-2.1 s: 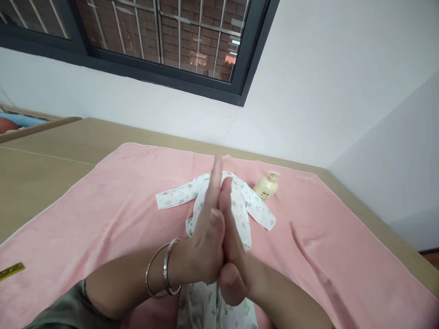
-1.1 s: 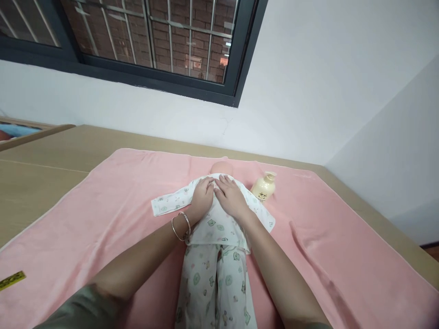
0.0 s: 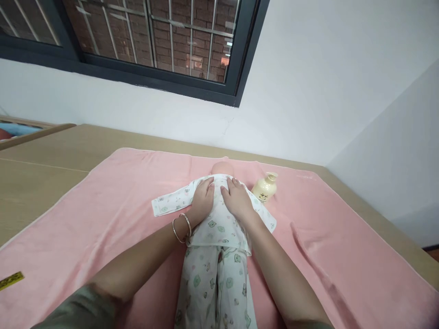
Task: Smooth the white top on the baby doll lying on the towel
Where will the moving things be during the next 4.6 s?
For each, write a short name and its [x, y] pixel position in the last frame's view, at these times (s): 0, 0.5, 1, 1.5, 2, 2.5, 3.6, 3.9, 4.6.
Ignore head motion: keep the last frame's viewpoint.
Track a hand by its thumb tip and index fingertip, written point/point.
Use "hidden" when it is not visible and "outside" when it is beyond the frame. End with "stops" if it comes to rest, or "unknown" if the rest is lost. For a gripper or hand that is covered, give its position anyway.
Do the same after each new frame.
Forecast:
left hand: [212, 183]/[216, 178] [215, 186]/[218, 179] [213, 183]/[215, 179] [216, 187]/[216, 182] [221, 198]/[223, 187] [217, 185]/[214, 179] [220, 195]/[219, 185] [215, 183]/[217, 182] unknown
right hand: [223, 186]/[229, 177] [221, 186]/[222, 177] [215, 197]/[219, 184] [221, 190]/[226, 181] [225, 187]/[226, 178] [223, 190]/[222, 181] [225, 188]/[225, 178] [223, 196]/[220, 186] [220, 197]/[221, 189]

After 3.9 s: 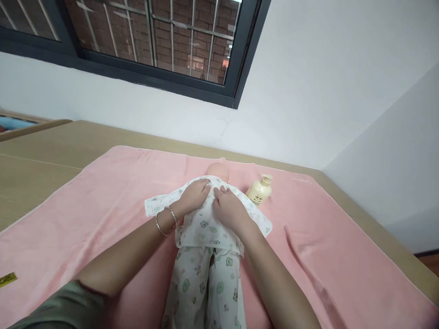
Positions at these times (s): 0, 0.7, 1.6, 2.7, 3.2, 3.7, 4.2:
right hand: [217, 196]/[214, 187] [215, 197]/[216, 190] [221, 190]/[220, 188] [218, 192]/[217, 193] [224, 189]/[221, 182] [219, 192]/[215, 183] [223, 187]/[220, 175]

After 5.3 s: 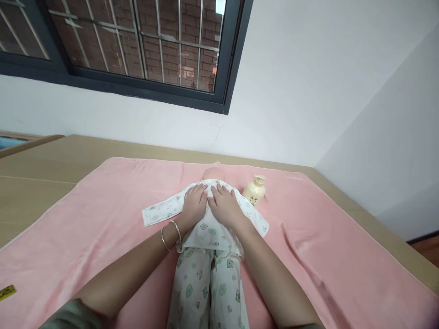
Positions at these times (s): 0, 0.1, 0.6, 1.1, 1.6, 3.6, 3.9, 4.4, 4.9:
left hand: [205, 190]/[208, 186] [207, 192]/[209, 186] [237, 180]/[243, 178] [235, 168]/[244, 174] [221, 178]/[236, 182] unknown
right hand: [209, 197]/[210, 186] [213, 200]/[212, 186] [264, 179]/[264, 168] [258, 181]/[253, 174] [239, 177]/[239, 177] unknown

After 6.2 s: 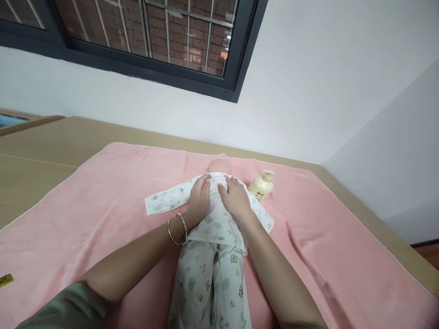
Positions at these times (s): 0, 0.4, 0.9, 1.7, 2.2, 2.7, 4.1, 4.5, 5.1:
left hand: [206, 179]/[212, 176] [208, 181]/[212, 176] [212, 184]/[214, 177] [217, 194]/[216, 184] [215, 188]/[212, 181] [213, 184]/[211, 185] [214, 184]/[214, 179] [215, 189]/[213, 185] [215, 189]/[213, 179]
right hand: [219, 183]/[225, 176] [215, 187]/[216, 177] [216, 192]/[220, 182] [227, 185]/[224, 185] [225, 190]/[224, 196] [226, 196]/[224, 198] [223, 185]/[222, 177] [221, 185]/[224, 176] [222, 189]/[220, 180]

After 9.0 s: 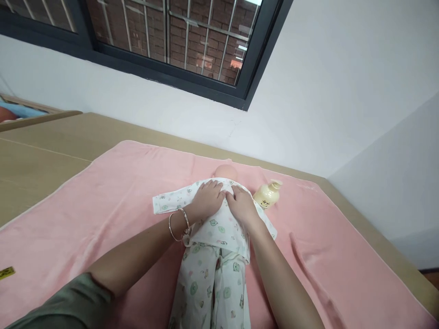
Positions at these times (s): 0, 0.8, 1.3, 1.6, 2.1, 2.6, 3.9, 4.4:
baby doll in white patterned top: [219, 217] [217, 217] [221, 219] [216, 218] [219, 217] [220, 217] hidden [231, 220]
right hand: [228, 190]/[227, 190] [226, 197]/[227, 186] [229, 190]/[230, 184] [224, 198]/[225, 189] [227, 191]/[226, 181] [225, 192]/[228, 182] [276, 278]/[268, 215] unknown

